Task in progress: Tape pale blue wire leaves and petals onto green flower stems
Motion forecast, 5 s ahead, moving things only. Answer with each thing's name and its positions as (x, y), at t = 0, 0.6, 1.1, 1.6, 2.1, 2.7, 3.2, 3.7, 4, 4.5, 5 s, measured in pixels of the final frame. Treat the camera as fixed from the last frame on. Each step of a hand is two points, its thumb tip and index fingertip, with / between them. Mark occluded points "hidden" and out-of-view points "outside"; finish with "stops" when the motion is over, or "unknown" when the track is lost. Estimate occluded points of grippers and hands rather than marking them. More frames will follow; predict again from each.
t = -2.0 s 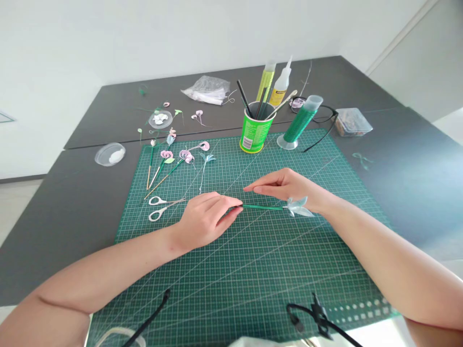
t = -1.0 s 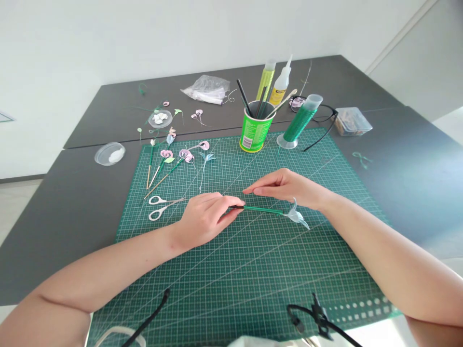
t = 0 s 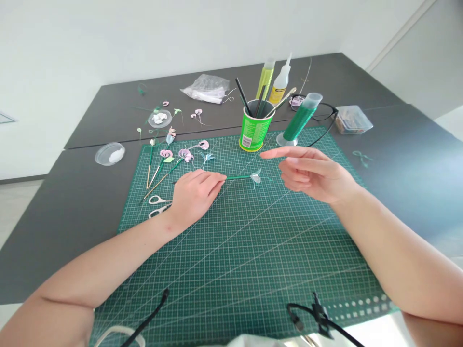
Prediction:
green stem with pale blue petals: (239, 177) (242, 182) (242, 184) (246, 189) (238, 169) (184, 118) (163, 95) (238, 168) (237, 167) (233, 164) (241, 198)
left hand: (222, 180)/(224, 180) (229, 183)/(227, 186) (229, 185)/(227, 189) (230, 189)/(229, 190) (225, 177)/(225, 178) (186, 135)/(188, 140) (172, 120)/(170, 126) (235, 180)/(231, 186) (233, 179)/(230, 188) (228, 178)/(230, 178) (242, 204)/(237, 204)
right hand: (281, 162)/(262, 157) (269, 170)/(256, 171) (270, 167)/(279, 180) (274, 167)/(275, 181) (311, 126)/(306, 140) (404, 104)/(404, 113) (422, 107)/(379, 125) (254, 177)/(242, 162) (241, 189)/(229, 171) (243, 187)/(239, 190) (251, 200)/(243, 204)

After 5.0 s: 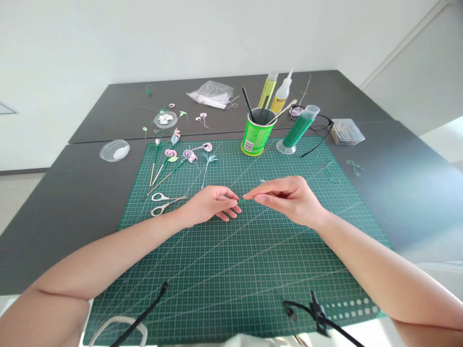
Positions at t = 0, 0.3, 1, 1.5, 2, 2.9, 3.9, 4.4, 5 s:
green stem with pale blue petals: (242, 199) (251, 214) (258, 217) (258, 217) (260, 210) (247, 177) (245, 178) (241, 174) (240, 169)
left hand: (243, 204)/(238, 204) (241, 214)/(239, 217) (245, 222)/(240, 222) (242, 219)/(238, 219) (239, 210)/(239, 214) (235, 189)/(234, 187) (234, 187)/(236, 184) (232, 184)/(234, 179) (231, 181)/(232, 176)
right hand: (253, 199)/(245, 202) (253, 203)/(242, 205) (254, 189)/(243, 186) (252, 184)/(243, 184) (251, 184)/(242, 182) (247, 202)/(239, 202) (255, 187)/(243, 173) (289, 165)/(245, 155) (268, 171)/(265, 171)

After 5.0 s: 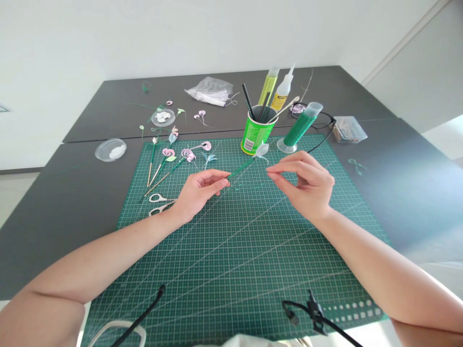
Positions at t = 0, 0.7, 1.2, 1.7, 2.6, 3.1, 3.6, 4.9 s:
green stem with pale blue petals: (240, 170) (242, 173) (240, 171) (243, 175) (249, 195) (260, 231) (260, 211) (243, 184)
left hand: (231, 182)/(232, 177) (231, 186)/(233, 179) (230, 183)/(232, 177) (232, 187)/(237, 183) (235, 197)/(240, 198) (240, 224)/(249, 227) (239, 210)/(247, 211) (230, 189)/(234, 189)
right hand: (269, 172)/(266, 172) (263, 173)/(272, 155) (258, 177)/(261, 178) (251, 182)/(249, 184) (283, 157)/(283, 161) (286, 147)/(286, 152) (279, 153)/(275, 149) (289, 169)/(268, 176)

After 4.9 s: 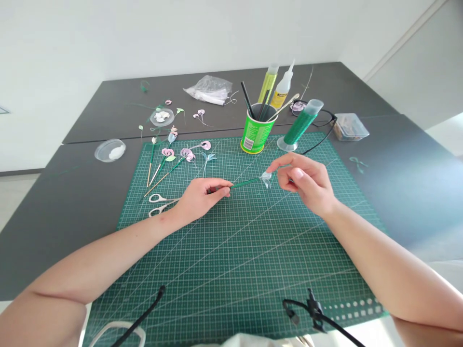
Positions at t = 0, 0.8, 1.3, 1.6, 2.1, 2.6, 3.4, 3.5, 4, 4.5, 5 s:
green stem with pale blue petals: (243, 183) (234, 169) (234, 168) (240, 169) (240, 167) (236, 168) (239, 172) (239, 171) (231, 167) (236, 167) (239, 170)
left hand: (230, 189)/(234, 188) (225, 179)/(228, 176) (225, 179)/(229, 175) (230, 179)/(234, 179) (230, 179)/(236, 181) (229, 177)/(228, 179) (234, 189)/(228, 182) (234, 188)/(227, 182) (224, 175)/(229, 185) (228, 178)/(230, 186) (232, 181)/(229, 185)

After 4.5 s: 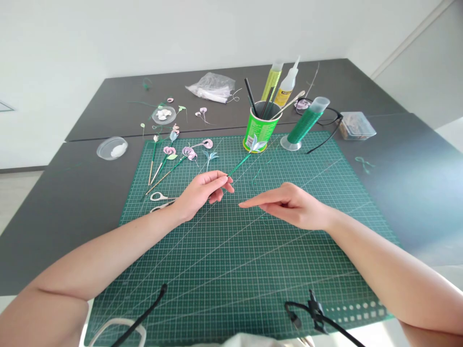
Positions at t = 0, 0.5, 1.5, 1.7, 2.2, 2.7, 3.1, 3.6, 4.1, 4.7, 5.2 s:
green stem with pale blue petals: (238, 166) (241, 169) (242, 170) (243, 170) (244, 170) (243, 171) (244, 172) (246, 172) (249, 176) (251, 179) (252, 181)
left hand: (231, 177)/(232, 185) (234, 181)/(231, 184) (233, 178)/(231, 191) (233, 179)/(233, 187) (236, 181)/(232, 183) (235, 184)/(230, 181) (232, 178)/(232, 193) (234, 181)/(235, 189) (237, 187)/(236, 187) (238, 189)/(236, 188) (241, 194)/(234, 190)

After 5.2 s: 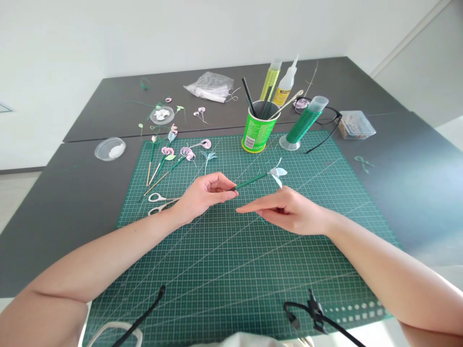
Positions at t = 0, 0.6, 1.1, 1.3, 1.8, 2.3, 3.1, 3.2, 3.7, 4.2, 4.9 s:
green stem with pale blue petals: (250, 181) (251, 182) (249, 180) (250, 180) (250, 181) (248, 179) (251, 184) (252, 185) (248, 189) (250, 199) (251, 198)
left hand: (239, 195)/(233, 191) (238, 192)/(238, 190) (238, 192)/(238, 188) (238, 192)/(238, 188) (238, 193)/(236, 189) (234, 188)/(238, 196) (239, 195)/(237, 196) (240, 197)/(237, 196) (234, 194)/(236, 195) (233, 200)/(237, 200) (233, 199)/(233, 210)
right hand: (260, 211)/(237, 214) (258, 212)/(236, 214) (257, 210)/(235, 210) (257, 210)/(236, 210) (257, 209)/(235, 210) (257, 209)/(235, 208) (255, 209)/(233, 205) (255, 209)/(234, 206) (257, 210)/(236, 207) (263, 200)/(239, 192) (267, 198)/(242, 191)

